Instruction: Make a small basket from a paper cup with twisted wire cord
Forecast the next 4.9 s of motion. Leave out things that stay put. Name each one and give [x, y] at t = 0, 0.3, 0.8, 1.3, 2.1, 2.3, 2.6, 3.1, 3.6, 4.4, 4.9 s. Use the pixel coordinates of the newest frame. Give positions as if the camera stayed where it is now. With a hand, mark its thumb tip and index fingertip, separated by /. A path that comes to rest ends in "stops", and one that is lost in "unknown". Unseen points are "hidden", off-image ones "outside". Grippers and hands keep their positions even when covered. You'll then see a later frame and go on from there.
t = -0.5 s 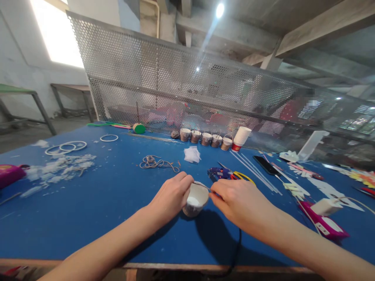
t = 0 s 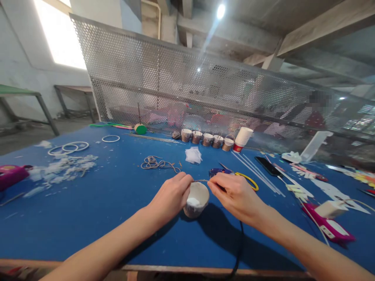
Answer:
wrapped paper cup: [196, 201] [198, 200] [197, 201] [197, 200] [196, 201] [195, 201] [196, 201] [197, 201] [197, 198] [201, 195] [202, 196]
twisted wire cord handle: [202, 180] [206, 192] [202, 182] [202, 183] [200, 177] [201, 180] [200, 183] [200, 183] [199, 179] [204, 173] [205, 175]
right hand: [210, 183]/[210, 195] [218, 199]/[226, 213] [206, 185]/[211, 197] [210, 191]/[204, 194] [206, 182]/[203, 187] [208, 188]/[205, 193] [209, 192]/[205, 195] [207, 200]/[205, 194] [193, 214]/[196, 177] [206, 213]/[194, 180] [206, 216]/[196, 175]

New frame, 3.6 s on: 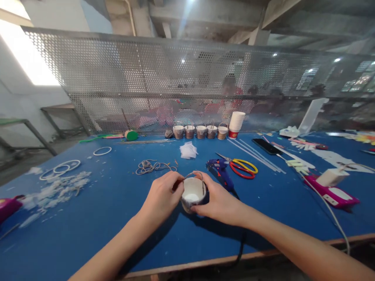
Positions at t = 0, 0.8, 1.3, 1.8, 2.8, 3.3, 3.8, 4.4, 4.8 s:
twisted wire cord handle: [193, 175] [197, 168] [198, 171] [194, 174] [190, 179] [187, 180] [190, 182] [191, 179] [188, 175]
left hand: [181, 183]/[185, 187] [187, 184]/[187, 188] [184, 188]/[185, 183] [187, 197]/[191, 193] [185, 203]/[191, 201] [181, 203]/[186, 205] [183, 202]/[187, 205] [180, 199]/[190, 204] [183, 202]/[191, 203]
right hand: [192, 211]/[190, 173] [203, 209]/[188, 177] [204, 211]/[189, 172] [208, 208]/[192, 168] [206, 209]/[194, 173] stops

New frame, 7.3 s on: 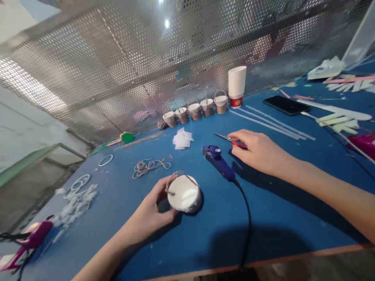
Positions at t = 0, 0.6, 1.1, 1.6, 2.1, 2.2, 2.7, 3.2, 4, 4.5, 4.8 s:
wrapped paper cup: [185, 195] [184, 196] [178, 193] [175, 191] [173, 201] [171, 206] [178, 208] [176, 201] [171, 200] [169, 205] [168, 206]
twisted wire cord handle: [176, 173] [177, 174] [177, 188] [171, 189] [164, 165] [160, 166] [181, 183] [171, 193] [162, 194] stops
blue hot glue gun: [218, 162] [226, 146] [209, 199] [196, 198] [240, 155] [228, 156] [204, 184] [196, 192] [189, 193] [182, 191] [180, 191]
left hand: [176, 208]/[178, 176] [184, 210]/[178, 180] [182, 208]/[173, 180] [180, 205]/[170, 179] [164, 215]/[170, 179] [157, 220]/[171, 183] [167, 222]/[177, 193] [170, 215]/[173, 184] [163, 186]/[167, 183] [161, 190]/[166, 186] [161, 190]/[165, 188]
right hand: [234, 147]/[226, 140] [223, 159]/[218, 160] [206, 219]/[206, 227] [190, 216]/[196, 219] [227, 181]/[227, 191] [222, 176]/[223, 183] [209, 205]/[216, 213] [205, 213]/[207, 211] [194, 210]/[195, 212] [186, 211]/[189, 215] [185, 212]/[188, 217]

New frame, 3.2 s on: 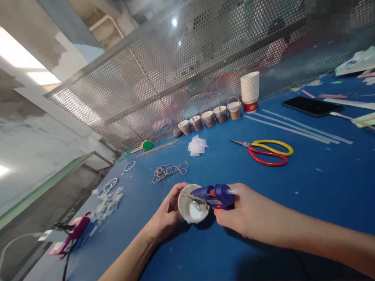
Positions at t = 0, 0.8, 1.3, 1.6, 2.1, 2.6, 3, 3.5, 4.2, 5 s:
wrapped paper cup: [193, 205] [189, 204] [187, 208] stops
twisted wire cord handle: [189, 196] [180, 197] stops
blue hot glue gun: [213, 196] [206, 197] [199, 195] [198, 194] stops
left hand: [188, 217]/[190, 188] [181, 189]/[184, 187] [179, 193]/[183, 190] [179, 193]/[183, 192] [179, 194]/[182, 195] [179, 194]/[183, 196] [178, 195]/[183, 195] [177, 197]/[182, 196] [176, 197]/[182, 195] [176, 196]/[181, 198]
right hand: [223, 218]/[225, 216] [211, 215]/[212, 216] [204, 215]/[207, 218] [203, 215]/[206, 220] [200, 213]/[205, 219] [201, 213]/[207, 224] [200, 213]/[206, 224] [201, 217]/[206, 228] [201, 213]/[207, 227] [198, 215]/[205, 230]

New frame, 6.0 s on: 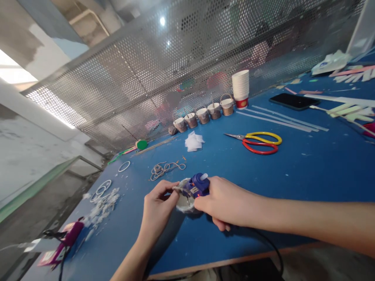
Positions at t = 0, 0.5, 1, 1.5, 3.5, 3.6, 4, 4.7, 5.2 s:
wrapped paper cup: [187, 201] [187, 201] [188, 201] [189, 202] [199, 202] [198, 202] [196, 202] [196, 199] [203, 201]
twisted wire cord handle: [182, 190] [181, 190] [182, 190] [182, 191] [193, 179] [193, 179] [191, 177] [193, 175] [201, 176]
blue hot glue gun: [199, 184] [200, 184] [201, 185] [201, 185] hidden hidden [251, 168] [246, 170] [234, 164]
left hand: [178, 190]/[183, 188] [179, 190]/[182, 191] [178, 191]/[182, 191] [178, 192]/[182, 189] [206, 216]/[180, 177] [207, 216]/[181, 179] [165, 192]/[165, 204] [187, 216]/[200, 179] [203, 220]/[203, 187]

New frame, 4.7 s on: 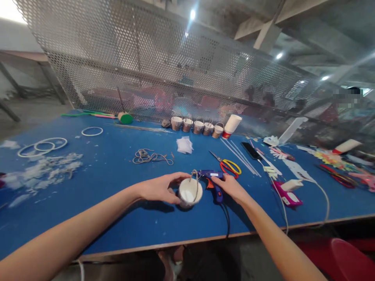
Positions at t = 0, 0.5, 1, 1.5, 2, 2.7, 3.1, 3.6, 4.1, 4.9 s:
wrapped paper cup: [189, 193] [193, 195] [192, 195] [194, 196] [196, 198] [195, 197] [192, 199] stops
twisted wire cord handle: [195, 174] [200, 177] [197, 179] [194, 177] [194, 178] [196, 175] [194, 176] [193, 181] stops
blue hot glue gun: [213, 183] [205, 176] stops
left hand: [181, 203]/[193, 179] [191, 209]/[196, 185] [190, 208]/[195, 182] [189, 187]/[194, 187] [190, 185]/[193, 188] [188, 184]/[190, 188] [184, 186]/[185, 189] [184, 187]/[185, 194] [183, 189]/[185, 195] [182, 190]/[185, 194]
right hand: [209, 177]/[210, 181] [215, 174]/[212, 175] [199, 177]/[194, 177] [196, 176]/[190, 177] [197, 177]/[189, 179] [203, 179]/[196, 179] [199, 187]/[193, 181] [203, 187]/[194, 177] [202, 184]/[194, 180] [198, 182]/[195, 191]

